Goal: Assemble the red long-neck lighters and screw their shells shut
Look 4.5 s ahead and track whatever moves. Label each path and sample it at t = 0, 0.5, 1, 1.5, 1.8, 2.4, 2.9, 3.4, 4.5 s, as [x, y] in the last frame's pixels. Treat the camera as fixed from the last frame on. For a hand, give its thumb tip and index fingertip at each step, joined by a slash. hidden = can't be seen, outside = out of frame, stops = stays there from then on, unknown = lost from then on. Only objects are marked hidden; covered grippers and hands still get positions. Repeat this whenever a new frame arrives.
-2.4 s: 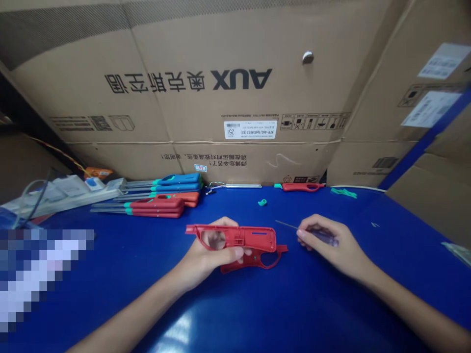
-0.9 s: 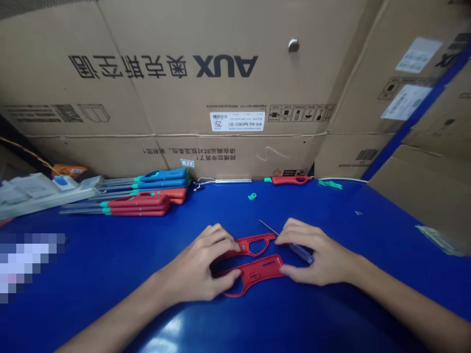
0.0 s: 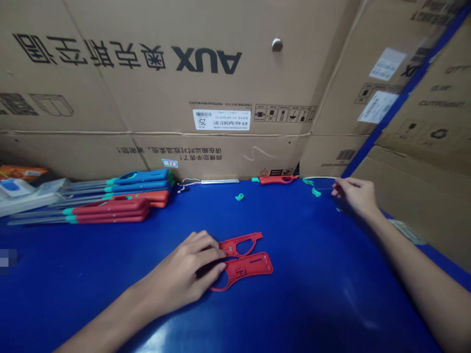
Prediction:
red lighter shell half with slot: [239, 268] [240, 268] [240, 272] [240, 275] stops
small screwdriver with clear handle: [336, 189] [322, 193] [306, 204] [272, 223] [262, 221] [268, 223] [262, 224] [266, 227] [266, 227]
green plastic trigger: [316, 192] [300, 204] [221, 228] [221, 228] [209, 230] [213, 236] [227, 253] [230, 263] [229, 273]
left hand: [220, 264]/[228, 265] [221, 265]/[229, 265] [222, 268]/[230, 267] [219, 250]/[222, 234] [213, 245]/[218, 239] [208, 236]/[218, 232] [221, 249]/[228, 240] [227, 259]/[234, 257] [218, 303]/[217, 274]
right hand: [329, 180]/[330, 178] [311, 179]/[316, 197] [294, 194]/[300, 209] [269, 226]/[258, 228] [260, 231]/[253, 228] [267, 227]/[258, 228] [251, 251]/[244, 241] [245, 263]/[240, 267] [246, 274]/[241, 281]

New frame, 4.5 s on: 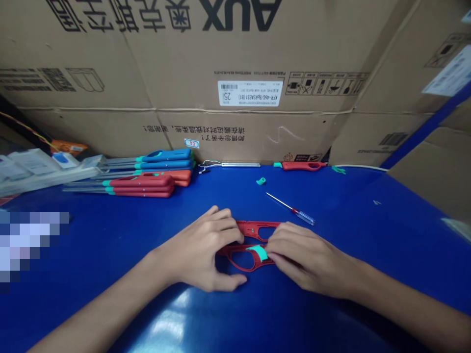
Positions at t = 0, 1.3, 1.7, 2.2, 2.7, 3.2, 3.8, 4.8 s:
right hand: [273, 256]/[267, 262] [273, 258]/[267, 262] [271, 258]/[265, 262] [271, 259]/[265, 263] [272, 259]/[265, 265] [272, 265]/[260, 265] [271, 270]/[257, 265] [272, 275]/[258, 264]

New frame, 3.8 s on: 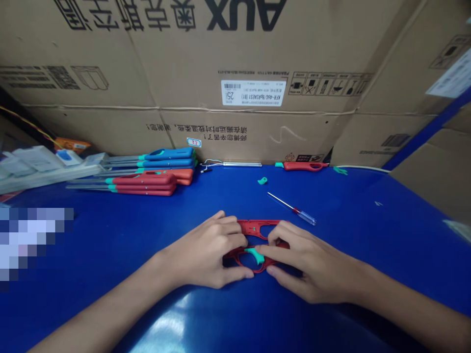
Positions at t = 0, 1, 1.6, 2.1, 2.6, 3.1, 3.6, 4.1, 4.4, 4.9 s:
left hand: [252, 276]/[244, 256] [252, 276]/[244, 256] [251, 276]/[245, 255] [251, 277]/[246, 255] [252, 277]/[248, 256] [247, 269]/[246, 253] [245, 272]/[241, 251] [241, 276]/[234, 256] [241, 275]/[235, 254] [241, 244]/[243, 233]
right hand: [272, 268]/[258, 263] [273, 273]/[259, 263] [272, 279]/[258, 269] [271, 280]/[259, 270] [269, 284]/[259, 272] [269, 282]/[256, 267] [244, 181]/[239, 172] unknown

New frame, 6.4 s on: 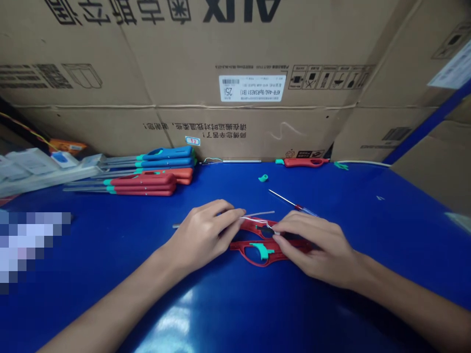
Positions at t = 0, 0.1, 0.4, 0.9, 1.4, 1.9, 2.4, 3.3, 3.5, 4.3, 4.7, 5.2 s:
metal neck tube with wired igniter: [206, 222] [206, 223] [205, 225] [200, 235] [187, 248] [181, 256] [179, 258] [178, 269] [252, 259] [223, 251] [223, 240] [235, 241]
left hand: [241, 221]/[246, 216] [241, 222]/[247, 218] [244, 226]/[248, 223] [248, 230]/[248, 232] [261, 263]/[267, 246] [263, 259]/[268, 253] [263, 260]/[267, 259] [262, 260]/[265, 259] [262, 261]/[264, 260] [230, 252]/[230, 251] [233, 240]/[232, 243] [245, 245]/[249, 244]
right hand: [277, 236]/[272, 236] [278, 235]/[273, 237] [279, 235]/[274, 234] [277, 241]/[273, 240] [274, 253]/[270, 257] [273, 258]/[269, 262] [273, 259]/[271, 269] [274, 260]/[267, 262] [273, 260]/[267, 263] [282, 247]/[277, 246] [287, 242]/[282, 245] [288, 249]/[277, 251]

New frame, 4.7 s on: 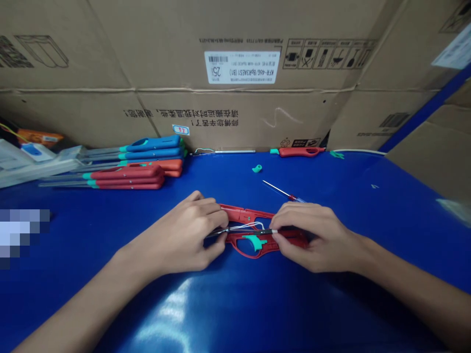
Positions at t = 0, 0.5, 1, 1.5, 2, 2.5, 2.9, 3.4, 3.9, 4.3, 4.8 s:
green plastic trigger: [256, 242] [256, 242] [260, 241] [256, 240] [254, 239] [250, 239] [250, 238] [248, 237] [247, 237] stops
metal neck tube with wired igniter: [212, 234] [226, 235] [185, 245] [185, 244] [185, 242] [182, 239] [180, 240] stops
left hand: [223, 233]/[223, 237] [236, 239]/[240, 237] [260, 248]/[257, 242] [253, 245]/[254, 240] [252, 244]/[251, 240] [247, 244]/[246, 240] [247, 246]/[244, 240] [246, 243]/[244, 238] [245, 243]/[243, 238] [243, 245]/[242, 239] [243, 241]/[242, 236]
right hand: [279, 234]/[274, 238] [281, 241]/[269, 243] [281, 241]/[270, 250] [282, 243]/[276, 250] [279, 246]/[272, 254] [274, 243]/[273, 251] [271, 245]/[266, 251] [269, 243]/[263, 250] [268, 241]/[268, 249] stops

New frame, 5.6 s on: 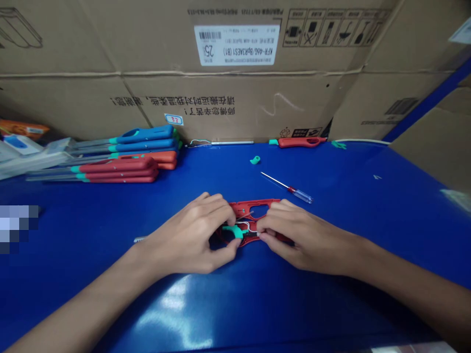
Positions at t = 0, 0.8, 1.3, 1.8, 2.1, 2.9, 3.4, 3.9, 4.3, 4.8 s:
red lighter shell half with slot: [253, 235] [253, 235] [252, 234] [252, 234] [252, 234] [252, 234] [251, 228] [252, 226] [252, 228] [249, 231]
green plastic trigger: [237, 231] [235, 232] [235, 233] hidden hidden hidden [229, 224] [229, 226] [229, 229] [229, 231]
metal neck tube with wired igniter: [168, 234] [167, 235] [167, 234] [168, 233] [168, 233] [168, 234] [176, 227] [180, 223] [179, 226] [223, 224]
left hand: [235, 238]/[233, 231] [237, 238]/[236, 234] [245, 234]/[247, 238] [245, 236]/[244, 238] [246, 234]/[243, 237] [247, 238]/[248, 237] [242, 231]/[251, 232] [244, 227]/[248, 234] [244, 229]/[247, 236] [232, 235]/[239, 221]
right hand: [262, 236]/[263, 245] [264, 236]/[260, 244] [263, 237]/[258, 243] [262, 238]/[255, 241] [262, 237]/[254, 237] [261, 236]/[259, 244] [262, 231]/[257, 240] [260, 230]/[254, 237] [261, 231]/[255, 238] [260, 233]/[258, 242]

